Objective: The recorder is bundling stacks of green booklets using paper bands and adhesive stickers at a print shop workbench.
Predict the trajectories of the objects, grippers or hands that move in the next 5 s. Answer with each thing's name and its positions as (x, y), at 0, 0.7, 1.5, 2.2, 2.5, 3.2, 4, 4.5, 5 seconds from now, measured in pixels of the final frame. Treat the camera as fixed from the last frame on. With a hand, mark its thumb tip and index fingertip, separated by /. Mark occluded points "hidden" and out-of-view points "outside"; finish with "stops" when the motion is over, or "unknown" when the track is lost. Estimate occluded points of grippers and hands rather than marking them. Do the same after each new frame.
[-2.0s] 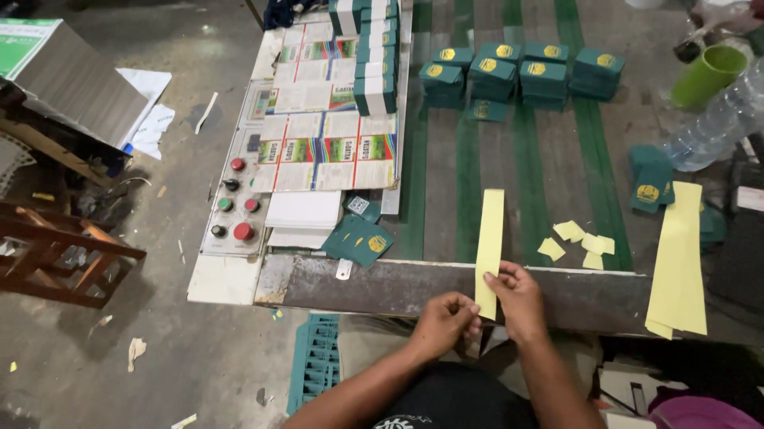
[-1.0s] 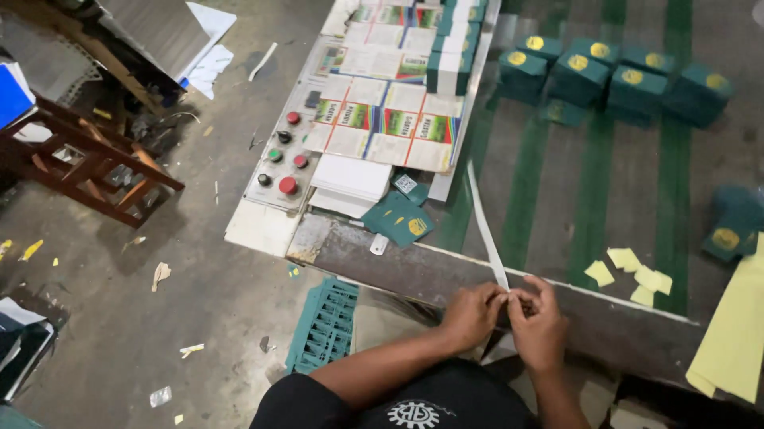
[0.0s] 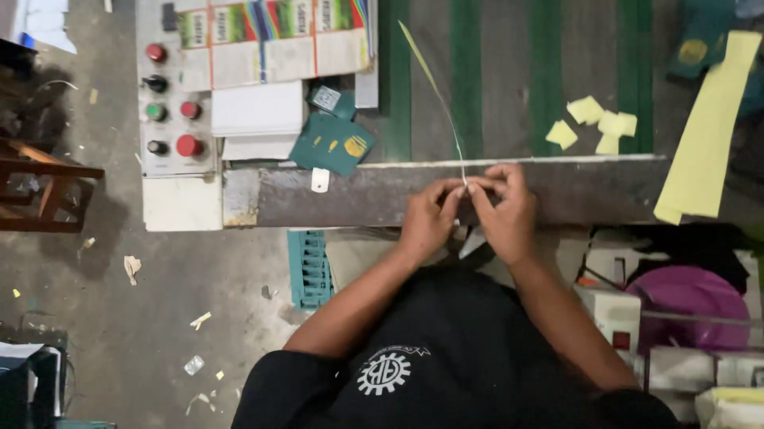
yellow and white adhesive paper band: (446, 113) (441, 117) (417, 157) (424, 136) (420, 142) (427, 132) (468, 134) (469, 155) (469, 155)
left hand: (461, 192)/(465, 184) (463, 193)/(463, 191) (462, 204)/(460, 204) (453, 199)/(453, 197) (457, 202)/(455, 201) (457, 197)/(460, 195) (466, 197)/(451, 197) (457, 168)/(447, 170) (453, 39)/(450, 44)
right hand: (474, 185)/(490, 173) (470, 190)/(487, 168) (466, 199)/(483, 180) (464, 199)/(482, 173) (468, 197)/(484, 173) (468, 195)/(468, 184) (674, 136)/(700, 121) (560, 136)/(569, 131) (566, 139)/(571, 136)

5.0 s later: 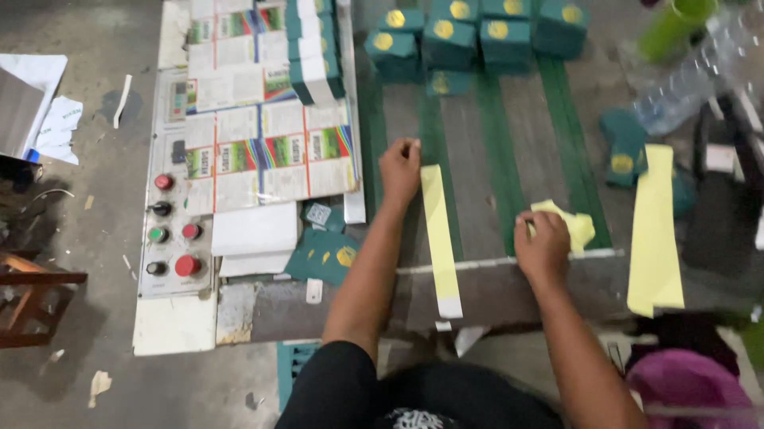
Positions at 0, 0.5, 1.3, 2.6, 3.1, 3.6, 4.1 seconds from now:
thin stack of green booklets: (446, 83) (446, 83) (452, 87) (432, 147) (425, 143) stops
right hand: (520, 222)/(524, 219) (494, 149)/(502, 135) (448, 96)/(453, 72) (447, 130)/(447, 119) (533, 12)/(550, 34) (527, 2)/(544, 31) outside/(547, 33)

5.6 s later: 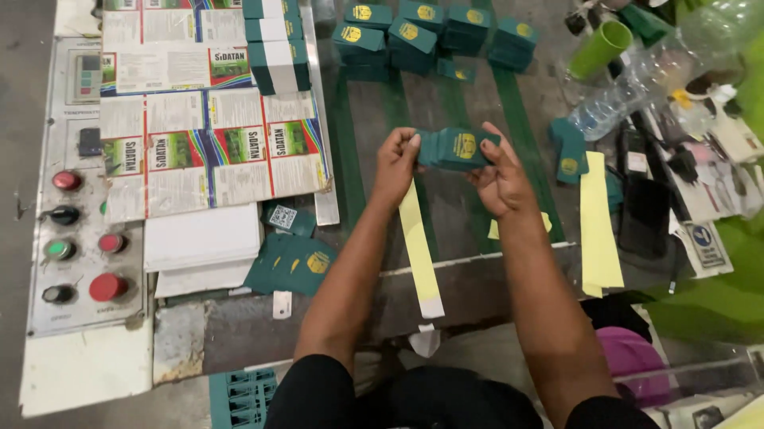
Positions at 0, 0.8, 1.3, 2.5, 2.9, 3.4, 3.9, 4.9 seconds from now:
thick stack of green booklets: (460, 149) (433, 173) (429, 172) (449, 198) (431, 201) (429, 199) (430, 193) (465, 213)
left hand: (418, 138)/(419, 138) (418, 182)/(410, 156) (423, 189)/(410, 159) (433, 219)/(407, 148) (413, 225)/(395, 156) (418, 225)/(379, 168) (410, 222)/(392, 166) (421, 237)/(410, 177)
right hand: (493, 144)/(486, 125) (485, 104)/(486, 93) (462, 76)/(472, 48) (441, 227)/(437, 164) (422, 234)/(435, 162) (420, 228)/(447, 158) (416, 222)/(436, 163) (448, 244)/(473, 180)

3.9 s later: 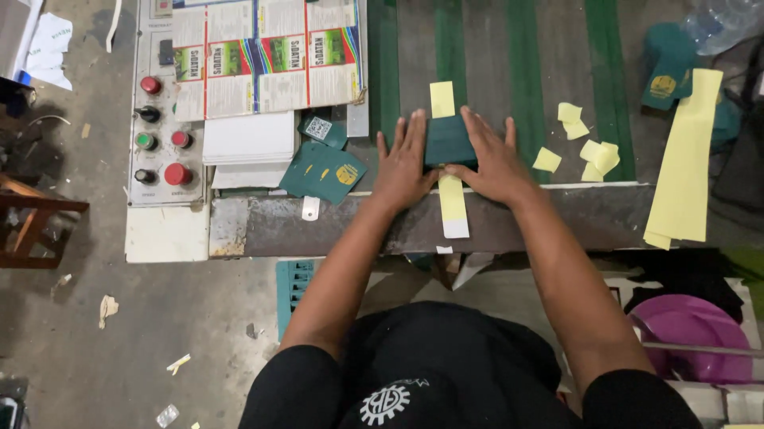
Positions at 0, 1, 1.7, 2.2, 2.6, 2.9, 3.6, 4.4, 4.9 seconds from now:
yellow and white adhesive paper band: (450, 182) (450, 182) (450, 182) (450, 182) (450, 182) (450, 182) (450, 182) (450, 182) (445, 157)
thick stack of green booklets: (450, 141) (461, 153) (451, 166) (449, 151) (450, 159) (451, 160) (452, 156) (444, 156) (442, 155)
left hand: (441, 174)/(420, 115) (437, 185)/(421, 121) (424, 163)/(430, 167) (433, 146)/(411, 125) (435, 149)/(408, 148) (439, 154)/(408, 149) (439, 176)/(440, 152) (435, 178)/(437, 156) (435, 176)/(435, 158)
right hand: (447, 174)/(469, 110) (459, 192)/(483, 123) (486, 216)/(516, 120) (472, 140)/(465, 140) (469, 146)/(469, 154) (468, 149)/(469, 153) (463, 148)/(468, 147) (438, 102)/(438, 70) (457, 163)/(443, 153)

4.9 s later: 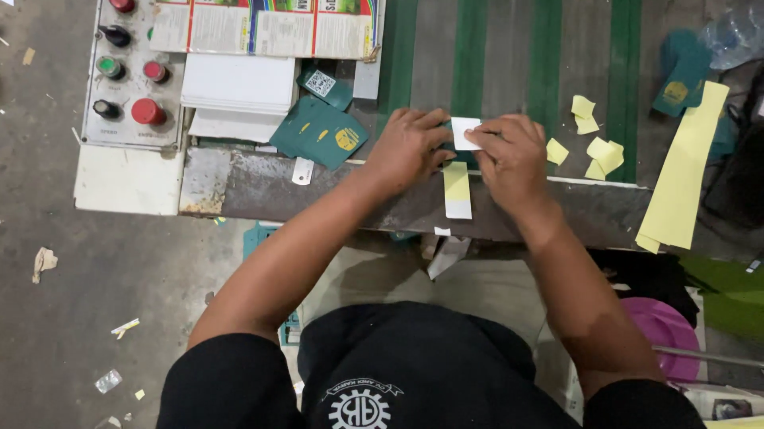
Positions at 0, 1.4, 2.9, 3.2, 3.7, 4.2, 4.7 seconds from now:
yellow and white adhesive paper band: (463, 141) (462, 146) (461, 143) (460, 142) (460, 147) (471, 140) (476, 150)
thick stack of green booklets: (463, 138) (465, 140) (451, 144) (452, 143) (449, 157) (465, 156) (474, 163)
left hand: (450, 159)/(454, 140) (450, 158)/(453, 135) (443, 162)/(451, 142) (444, 161)/(452, 136) (441, 155)/(446, 114) (469, 144)/(452, 117) (436, 168)/(425, 150)
right hand: (478, 149)/(468, 136) (467, 154)/(472, 150) (466, 139)/(478, 136) (466, 142)/(479, 133) (466, 104)/(476, 79) (514, 143)/(529, 125) (470, 151)/(499, 113)

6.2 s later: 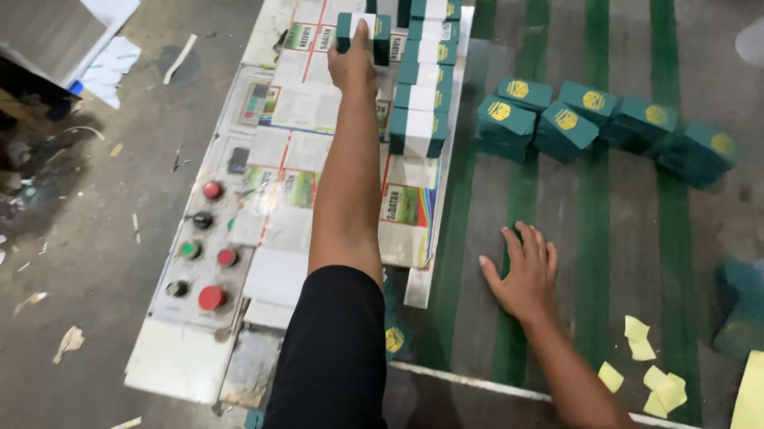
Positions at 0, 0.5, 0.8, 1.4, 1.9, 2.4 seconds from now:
yellow and white adhesive paper band: (363, 29) (369, 5) (377, 3) (386, 1) stops
thick stack of green booklets: (363, 36) (369, 10) (378, 5) (386, 3) stops
left hand: (363, 22)/(345, 36) (377, 14)/(336, 20) (386, 34)/(344, 5) (376, 41)/(334, 8) (420, 244)/(414, 213) outside
right hand: (485, 259)/(509, 228) (483, 255)/(504, 224) (482, 253)/(503, 221) (481, 252)/(502, 223) (481, 248)/(506, 220) (580, 300)/(596, 294)

